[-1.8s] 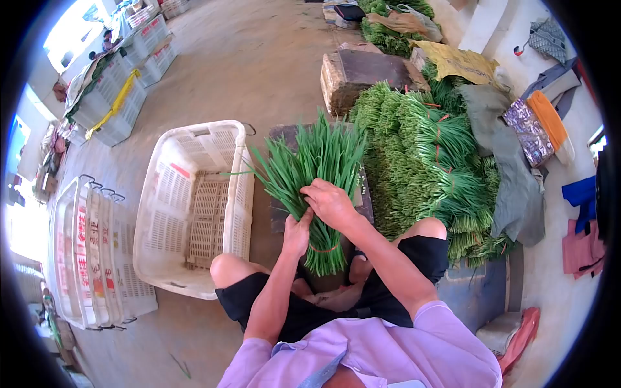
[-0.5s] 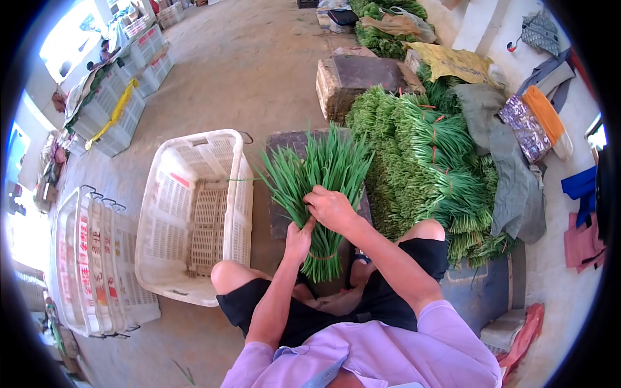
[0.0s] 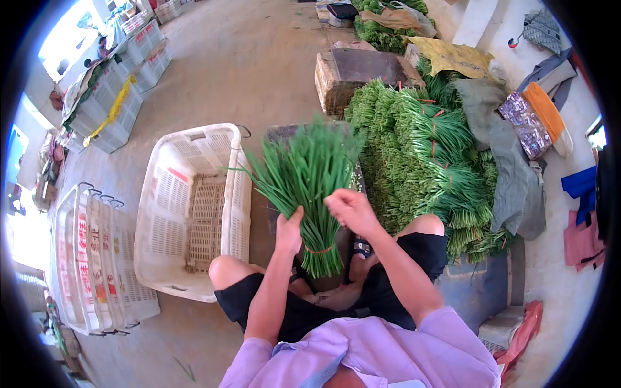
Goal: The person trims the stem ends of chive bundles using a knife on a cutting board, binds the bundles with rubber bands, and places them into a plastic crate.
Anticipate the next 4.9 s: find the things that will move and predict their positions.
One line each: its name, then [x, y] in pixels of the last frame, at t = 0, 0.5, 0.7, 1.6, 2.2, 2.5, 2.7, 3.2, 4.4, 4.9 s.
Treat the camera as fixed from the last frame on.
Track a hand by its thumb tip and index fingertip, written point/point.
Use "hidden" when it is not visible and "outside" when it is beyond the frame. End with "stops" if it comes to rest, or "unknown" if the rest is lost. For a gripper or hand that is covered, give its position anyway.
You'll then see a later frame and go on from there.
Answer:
chive bundle with red tie: [312, 194] [314, 199] [310, 201] [293, 202] [293, 201] [294, 200] [297, 198] [324, 204] [211, 206] hidden
left hand: [298, 204]/[300, 199] [304, 209]/[301, 196] [308, 209]/[301, 199] [287, 210]/[287, 204] [288, 209]/[287, 201] [289, 208]/[287, 202] [285, 207]/[285, 202] [293, 205]/[307, 200] [225, 229]/[219, 221] [227, 240]/[213, 228]
right hand: [336, 195]/[339, 207] [325, 216]/[334, 199] [318, 220]/[326, 198] [314, 219]/[313, 210] [318, 216]/[318, 211] [319, 213]/[319, 211] [345, 194]/[347, 193] [336, 225]/[328, 215] [413, 188]/[421, 165] [440, 139]/[442, 119]

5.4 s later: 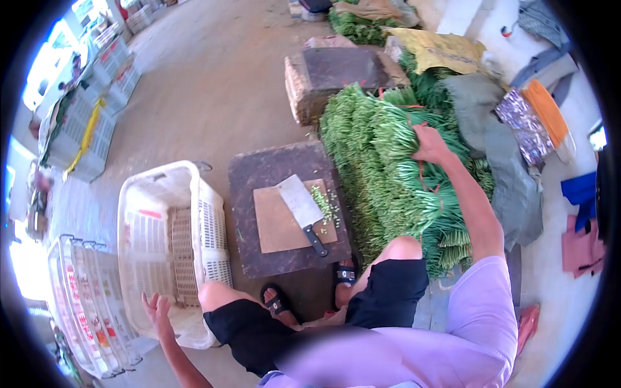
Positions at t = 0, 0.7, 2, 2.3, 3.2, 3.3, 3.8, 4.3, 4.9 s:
chive bundle with red tie: [419, 141] [250, 245] [243, 238] [244, 238] [243, 241] [242, 239] [259, 264] [297, 248] [274, 244]
cleaver with black handle: [304, 211] [304, 211] [312, 233] [307, 228] [297, 223] [289, 213] [316, 211] stops
left hand: [161, 297]/[144, 291] [237, 223]/[182, 187] [289, 228]/[274, 207] [291, 227]/[277, 207] [287, 231]/[278, 215] [285, 229]/[276, 212] [278, 251]/[249, 217] [258, 294]/[248, 272] [259, 248]/[277, 233]
right hand: [414, 155]/[413, 129] [316, 218]/[316, 185] [324, 248]/[327, 239] [324, 248]/[326, 241] [304, 236]/[308, 237] [300, 229]/[303, 230] [307, 245]/[292, 265] [304, 281]/[286, 259] [334, 272]/[332, 260]

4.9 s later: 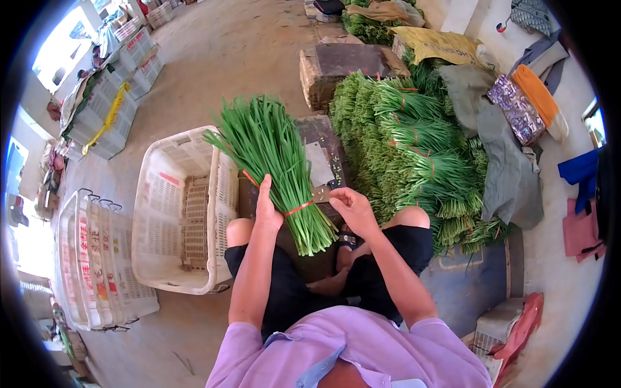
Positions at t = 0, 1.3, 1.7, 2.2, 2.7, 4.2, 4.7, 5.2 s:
chive bundle with red tie: [281, 175] [281, 166] [272, 164] [269, 161] [304, 154] [310, 157] [323, 163] [326, 161]
left hand: [269, 175]/[285, 169] [268, 163]/[281, 157] [265, 165]/[280, 156] [268, 167]/[284, 157] [281, 165]/[295, 160] [300, 176]/[302, 173] [315, 183]/[317, 184] [320, 184]/[321, 184]
right hand: [331, 202]/[330, 194] [325, 220]/[328, 218] [308, 202]/[312, 196] [299, 199]/[301, 197] [321, 197]/[332, 163] [327, 177]/[333, 158] [333, 102]/[334, 99] [326, 106]/[330, 104]

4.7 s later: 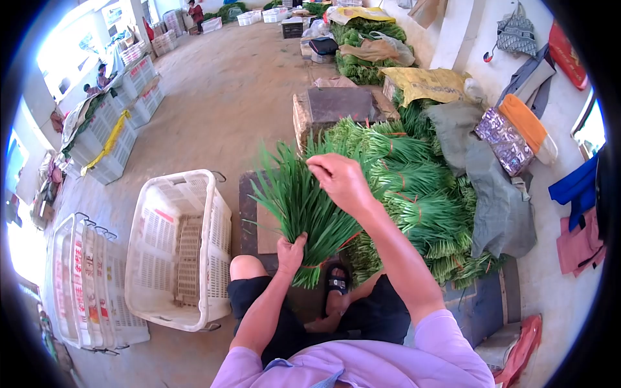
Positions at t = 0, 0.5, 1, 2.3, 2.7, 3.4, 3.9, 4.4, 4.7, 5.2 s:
left hand: [302, 234]/[305, 235] [307, 235]/[309, 235] [290, 227]/[293, 223] [279, 223]/[299, 216] [299, 228]/[294, 216] [293, 228]/[296, 223] [273, 222]/[297, 216] [301, 230]/[302, 223] [294, 230]/[295, 223] [285, 227]/[293, 219]
right hand: [317, 164]/[318, 160] [312, 164]/[316, 161] [333, 273]/[334, 271] [328, 241]/[326, 233] [308, 242]/[324, 220] [317, 226]/[320, 213] [314, 240]/[327, 216] [306, 232]/[336, 213] [313, 225]/[329, 207] [320, 246]/[333, 231]

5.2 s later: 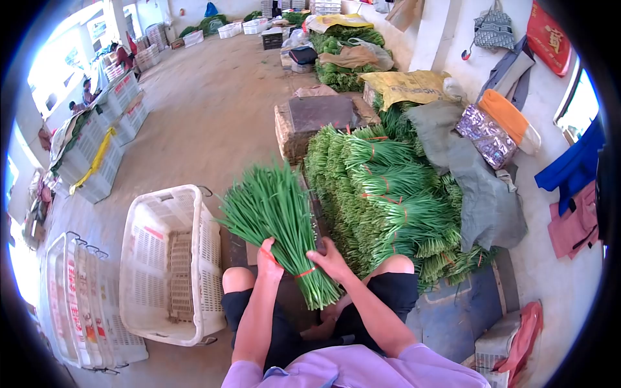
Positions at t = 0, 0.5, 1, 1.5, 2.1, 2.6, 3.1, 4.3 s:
chive bundle with red tie: [284, 233] [318, 215] [292, 234] [284, 231] [204, 244] [149, 263] [192, 263] hidden
left hand: [272, 237]/[279, 229] [268, 234]/[285, 237] [281, 237]/[284, 233] [283, 237]/[287, 233] [177, 241]/[189, 231] [149, 270]/[143, 267] [203, 283]/[193, 276] [219, 262]/[194, 242]
right hand: [308, 253]/[320, 238] [311, 233]/[312, 222] [291, 259]/[309, 236] [298, 259]/[304, 238] [219, 289]/[218, 231] [267, 281]/[257, 259] [362, 204]/[364, 198] [394, 232]/[394, 202]

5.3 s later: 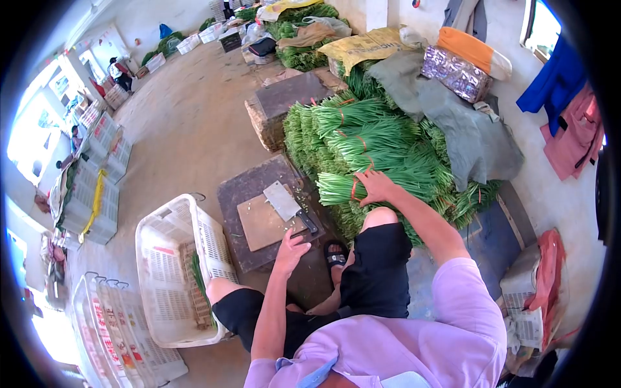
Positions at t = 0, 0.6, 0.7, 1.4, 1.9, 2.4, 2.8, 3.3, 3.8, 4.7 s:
chive bundle with long red tie: [374, 188] [257, 209] [225, 223] [232, 246] [231, 245] [231, 246] [233, 245] [234, 247] stops
cleaver with black handle: [288, 206] [288, 206] [288, 206] [292, 183] [288, 213] [286, 219] [284, 223] [282, 227] [281, 227] [270, 209]
left hand: [309, 244]/[292, 228] [234, 201]/[230, 192] [202, 211]/[195, 201] [266, 242]/[249, 211] [276, 229]/[260, 210] [274, 228]/[263, 215] [273, 228]/[264, 216] [269, 226]/[265, 217] [274, 232]/[266, 221] [275, 234]/[267, 219]
right hand: [360, 206]/[357, 174] [269, 219]/[263, 179] [275, 194]/[272, 181] [304, 202]/[309, 190] [301, 227]/[304, 221] [300, 234]/[303, 228] [294, 237]/[298, 234] [292, 237]/[296, 235] [292, 241]/[293, 239] [279, 220]/[283, 215]

